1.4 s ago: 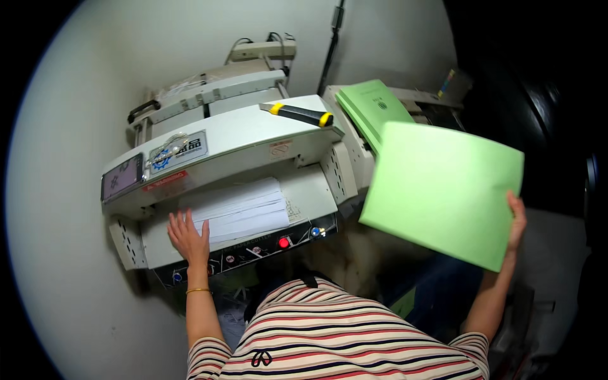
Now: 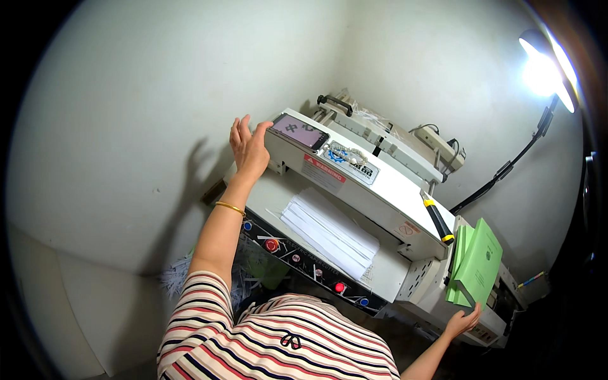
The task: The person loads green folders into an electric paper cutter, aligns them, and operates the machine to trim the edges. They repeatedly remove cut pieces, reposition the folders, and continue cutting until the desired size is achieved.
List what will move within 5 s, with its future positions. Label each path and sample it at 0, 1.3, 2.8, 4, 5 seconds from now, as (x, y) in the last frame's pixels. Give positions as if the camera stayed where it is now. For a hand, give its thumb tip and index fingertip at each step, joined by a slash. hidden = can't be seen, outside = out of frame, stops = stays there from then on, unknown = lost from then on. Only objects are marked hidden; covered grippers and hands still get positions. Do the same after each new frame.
left hand: (253, 144)/(268, 123) (265, 140)/(286, 124) (274, 144)/(293, 130) (266, 152)/(279, 140) (283, 149)/(305, 139)
right hand: (466, 314)/(479, 303) (389, 359)/(397, 355) (375, 365)/(382, 362) (369, 365)/(374, 361) (365, 366)/(370, 363)

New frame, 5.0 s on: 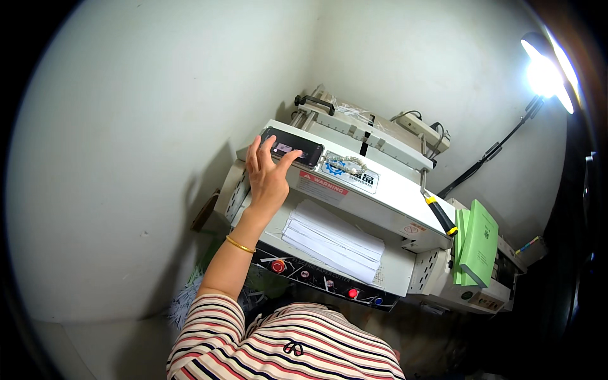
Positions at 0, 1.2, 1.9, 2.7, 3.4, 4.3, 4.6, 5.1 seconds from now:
green bound book: hidden outside outside outside outside outside outside (419, 378)
left hand: (274, 168)/(297, 154) (308, 203)/(308, 194) (355, 318)/(358, 315) (349, 375)/(354, 377) (332, 372)/(336, 373) outside outside outside
right hand: (386, 356)/(390, 352) (362, 367)/(365, 364) (358, 379)/(362, 376) outside outside outside outside outside

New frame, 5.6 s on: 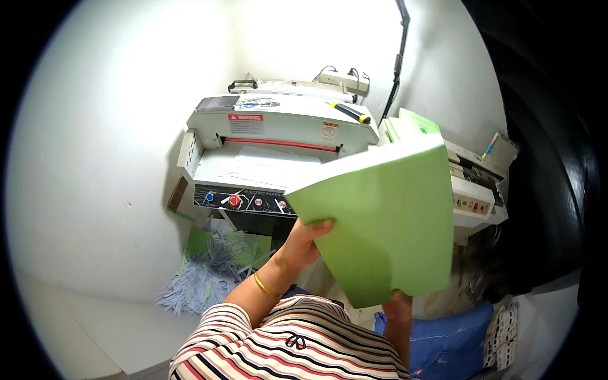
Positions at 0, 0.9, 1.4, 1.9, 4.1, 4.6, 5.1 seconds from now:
green bound book: (380, 218) (288, 188) (291, 174) (282, 146) (285, 114) stops
left hand: (325, 224)/(341, 210) (275, 189)/(277, 177) (277, 188)/(276, 173) (278, 186)/(277, 177) (257, 154)/(250, 149) stops
right hand: (393, 293)/(398, 270) (324, 224)/(319, 219) (311, 201)/(310, 197) (285, 155)/(281, 155) (297, 156)/(298, 152) (300, 159)/(302, 156) (303, 159)/(307, 152)

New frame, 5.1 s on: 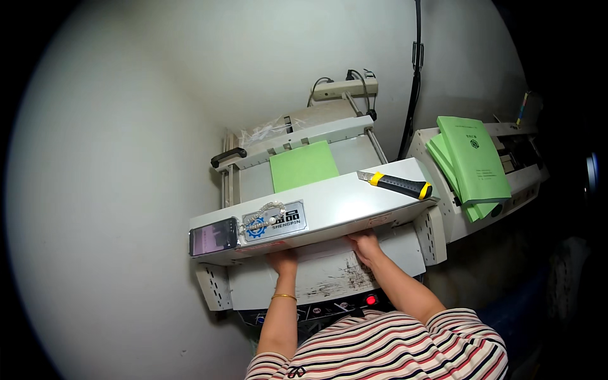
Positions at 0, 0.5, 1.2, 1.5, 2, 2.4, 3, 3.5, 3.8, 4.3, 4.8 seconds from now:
left hand: (285, 239)/(278, 235) (292, 258)/(277, 248) (280, 329)/(262, 317) (279, 331)/(262, 318) (283, 330)/(261, 319) (284, 331)/(262, 318) stops
right hand: (348, 233)/(348, 219) (356, 250)/(355, 238) (401, 287)/(423, 270) (402, 286)/(424, 267) (404, 287)/(425, 267) (407, 286)/(427, 266) (413, 276)/(422, 260) (413, 273)/(420, 260) (414, 273)/(421, 257) (417, 272)/(427, 259) (411, 279)/(426, 262)

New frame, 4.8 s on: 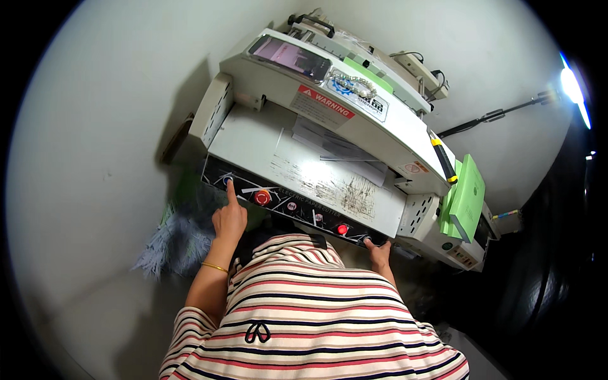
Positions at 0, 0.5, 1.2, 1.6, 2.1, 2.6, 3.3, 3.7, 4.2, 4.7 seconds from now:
green bound book: (369, 75) (369, 75) (369, 75) (369, 75) (369, 75) (369, 75) (342, 150) (346, 156) (353, 183) (391, 270)
stack of white paper strips: (340, 150) (340, 150) (340, 150) (340, 150) (340, 150) (345, 154) (326, 180) (327, 184) (305, 157) (334, 177)
bunch of paper trimmings: (344, 159) (344, 159) (340, 160) (248, 175) (178, 221) hidden hidden hidden hidden hidden
left hand: (239, 208)/(225, 181) (237, 209)/(224, 181) (230, 211)/(220, 192) (278, 216)/(266, 185) (150, 222)/(154, 214) (299, 154)/(294, 128) (292, 161)/(287, 130) (299, 167)/(296, 137) (302, 166)/(301, 136) (305, 162)/(301, 133)
right hand: (365, 241)/(381, 237) (363, 241)/(380, 236) (339, 172)/(353, 153) (274, 217)/(263, 191) (263, 226)/(252, 200) (356, 172)/(378, 162) (345, 187)/(356, 180) (351, 175)/(343, 171) (355, 211)/(347, 206) (410, 305)/(408, 290)

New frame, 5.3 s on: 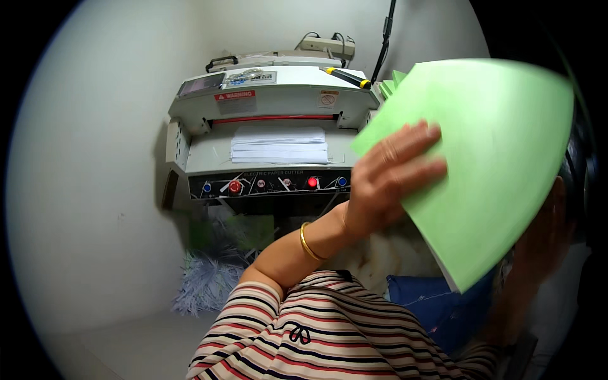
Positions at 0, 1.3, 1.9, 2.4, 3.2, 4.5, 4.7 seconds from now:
green bound book: (470, 161) (296, 156) (292, 133) (283, 126) (283, 77) stops
stack of white paper strips: (279, 145) (279, 145) (279, 145) (279, 150) (281, 131) hidden hidden
left hand: (424, 177)/(434, 154) (266, 151)/(270, 151) (281, 188)/(274, 167) (279, 174)/(273, 156) (271, 140)/(265, 130) (245, 140)/(236, 134) (252, 135)/(241, 129)
right hand: (568, 220)/(546, 175) (332, 183)/(332, 176) (301, 152)/(300, 151) (302, 152)/(298, 159) (299, 125)/(296, 128) (312, 120)/(312, 121) (312, 124)/(314, 124)

